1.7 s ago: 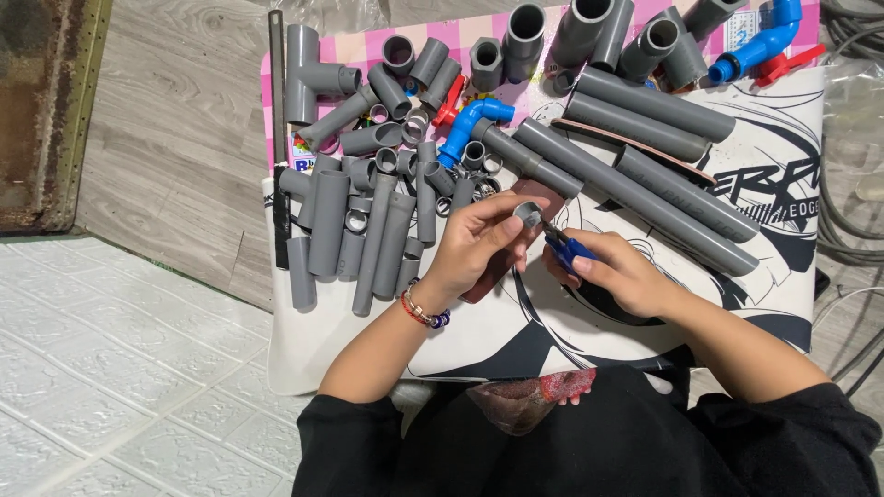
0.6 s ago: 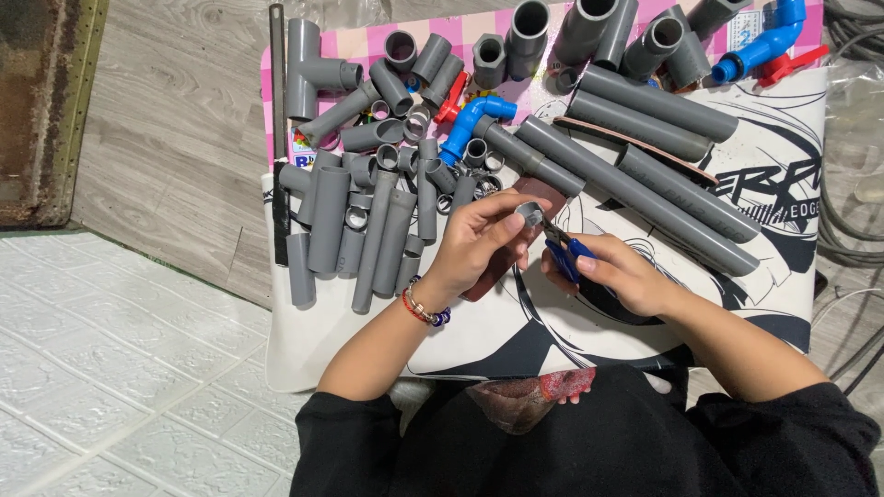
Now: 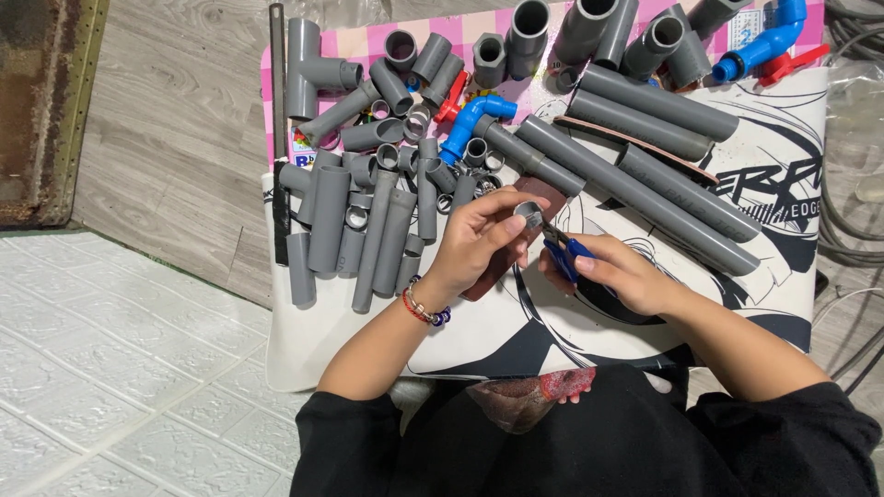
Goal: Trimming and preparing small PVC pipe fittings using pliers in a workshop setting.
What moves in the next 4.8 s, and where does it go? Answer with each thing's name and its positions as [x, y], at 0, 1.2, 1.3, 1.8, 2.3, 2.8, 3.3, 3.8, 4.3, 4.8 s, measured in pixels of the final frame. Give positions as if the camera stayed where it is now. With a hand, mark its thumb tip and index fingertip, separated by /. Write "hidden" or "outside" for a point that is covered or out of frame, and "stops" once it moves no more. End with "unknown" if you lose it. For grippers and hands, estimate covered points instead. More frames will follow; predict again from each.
small grey PVC ring: [529, 215] [527, 217] [528, 216] [526, 204] [521, 189] [519, 184] [520, 183] [518, 184] [522, 205] [511, 221]
blue-handled cutting pliers: [564, 247] [562, 250] [563, 249] [560, 240] [557, 229] [553, 231] [554, 229] [544, 291] [512, 297] [521, 295]
left hand: [520, 219]/[541, 201] [518, 218]/[541, 203] [519, 219]/[541, 204] [517, 207]/[537, 192] [512, 189]/[535, 181] [511, 184]/[535, 176] [509, 183]/[532, 175] [506, 186]/[530, 177] [513, 201]/[533, 195] [504, 216]/[530, 219]
right hand: [578, 257]/[548, 278] [580, 257]/[549, 280] [579, 258]/[549, 280] [576, 245]/[552, 279] [568, 230]/[557, 271] [564, 228]/[556, 270] [563, 221]/[550, 272] [528, 306]/[521, 275] [515, 313]/[517, 260] [521, 311]/[525, 257]

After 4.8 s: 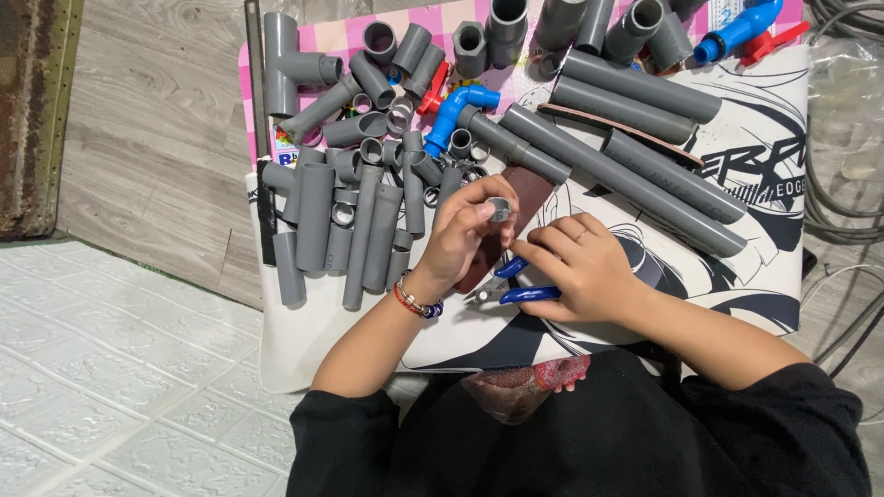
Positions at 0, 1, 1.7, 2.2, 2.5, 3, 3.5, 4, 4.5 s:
small grey PVC ring: [497, 210] [521, 194] [510, 195] [508, 194] [507, 190] [468, 139] [466, 133] stops
blue-handled cutting pliers: [510, 283] [523, 324] [548, 232] [552, 225] [551, 219] [513, 171] [503, 171] stops
left hand: [490, 205]/[516, 207] [521, 206]/[514, 169] [509, 205]/[505, 187] [509, 205]/[503, 185] [507, 202]/[499, 182] [471, 146]/[463, 131] [468, 140]/[461, 126] stops
right hand: [511, 300]/[512, 246] [518, 349]/[494, 307] [548, 246]/[532, 243] [547, 240]/[538, 230] [543, 236]/[536, 219] [506, 184]/[513, 184] [492, 178]/[504, 210] [497, 171]/[504, 207] [489, 179]/[504, 210]

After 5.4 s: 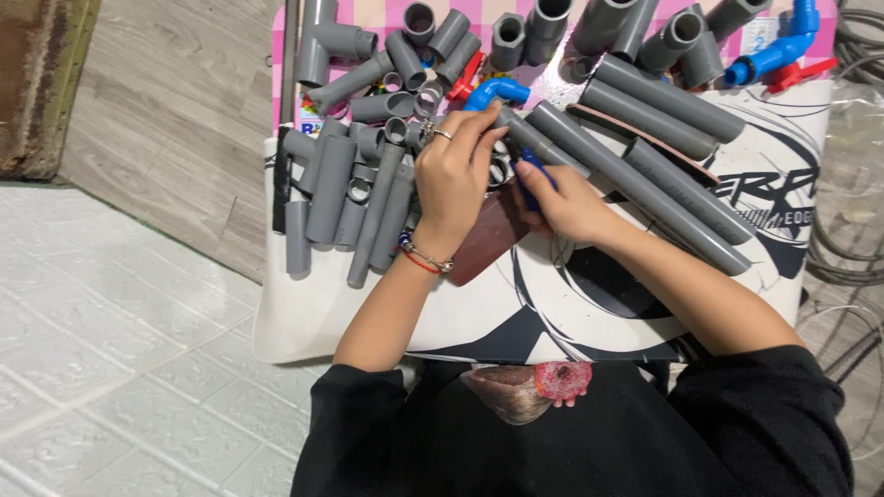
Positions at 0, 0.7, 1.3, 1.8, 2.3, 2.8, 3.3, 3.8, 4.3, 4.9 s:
small grey PVC ring: [501, 119] [509, 124] [509, 132] [507, 130] [509, 133] stops
left hand: [508, 124]/[501, 110] [507, 131]/[504, 109] [511, 139]/[503, 117] [510, 135]/[504, 113] [509, 137]/[504, 115] stops
right hand: [522, 163]/[525, 208] [534, 182]/[514, 205] stops

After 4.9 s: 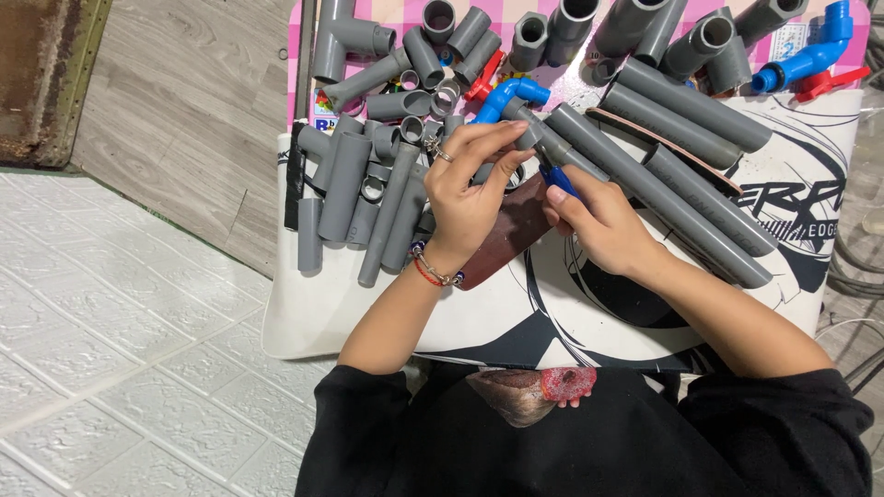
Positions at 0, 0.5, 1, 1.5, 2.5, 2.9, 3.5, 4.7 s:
small grey PVC ring: [529, 137] [528, 137] [526, 137] [527, 137] [517, 121] [510, 137] hidden [498, 207]
left hand: [529, 142]/[523, 122] [527, 142]/[523, 120] [526, 143]/[521, 121] [527, 143]/[522, 121] [515, 129]/[506, 107] [528, 150]/[513, 128] [681, 303]/[709, 286] [513, 215]/[511, 187]
right hand: [548, 188]/[550, 219] [548, 190]/[547, 213] [549, 188]/[548, 215] [548, 189]/[547, 213] [561, 163]/[536, 195] [533, 213]/[566, 142] [589, 143]/[610, 94] [816, 335]/[839, 315]

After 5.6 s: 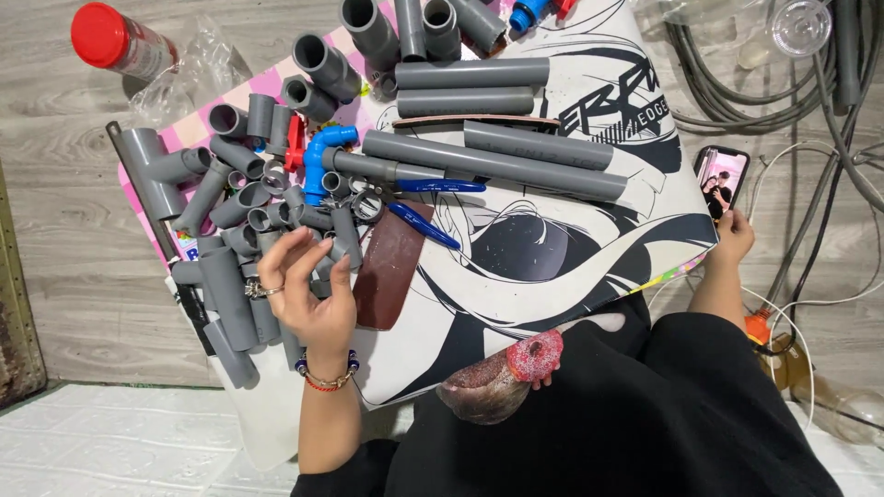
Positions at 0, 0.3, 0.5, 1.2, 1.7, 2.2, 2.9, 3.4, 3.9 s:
small grey PVC ring: [336, 250] [338, 252] [341, 251] [344, 263] [284, 227] [285, 259] [309, 263] [310, 258] [314, 255]
blue-handled cutting pliers: [421, 203] [421, 203] [421, 203] [421, 203] [412, 208] [451, 154] [433, 226] stops
left hand: [346, 253]/[330, 242] [347, 255]/[332, 245] [350, 256]/[333, 245] [353, 284]/[329, 268] [289, 239]/[274, 226] [298, 259]/[274, 260] [322, 262]/[297, 261] stops
right hand: [729, 213]/[734, 209] [707, 220]/[730, 209] [712, 222]/[738, 208] [727, 119]/[715, 78] [400, 265]/[396, 192] [433, 214]/[412, 163] [393, 277]/[370, 229] stops

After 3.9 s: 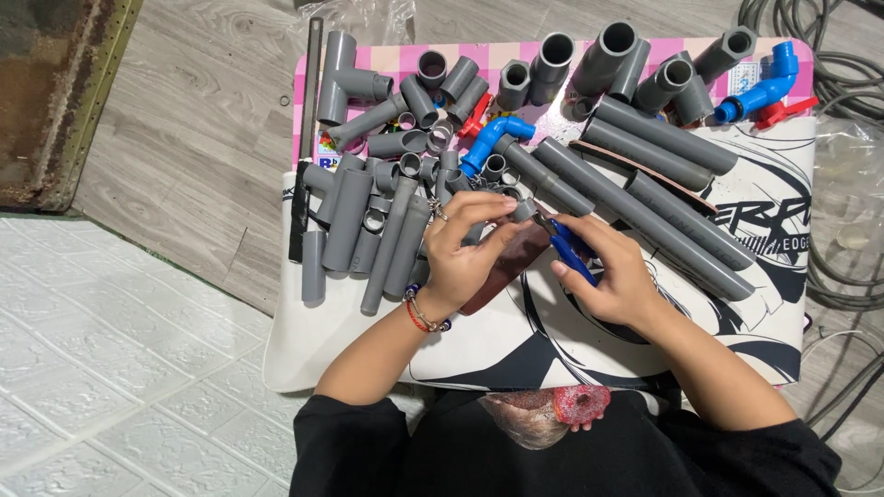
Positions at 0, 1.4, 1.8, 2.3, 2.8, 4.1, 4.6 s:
small grey PVC ring: [524, 210] [535, 209] [535, 210] [519, 205] [520, 176] [493, 192] [511, 206]
blue-handled cutting pliers: [565, 242] [560, 242] [550, 241] [547, 234] [546, 219] [555, 223] [558, 231]
left hand: [528, 218]/[515, 208] [535, 214]/[530, 203] [539, 216]/[530, 204] [528, 209]/[512, 199] [525, 178]/[517, 165] [500, 199]/[485, 181] [515, 216]/[500, 202]
right hand: [552, 260]/[551, 215] [563, 255]/[559, 220] [563, 258]/[556, 217] [553, 240]/[548, 222] [570, 229]/[560, 211] [559, 226]/[545, 217] [550, 234]/[546, 213]

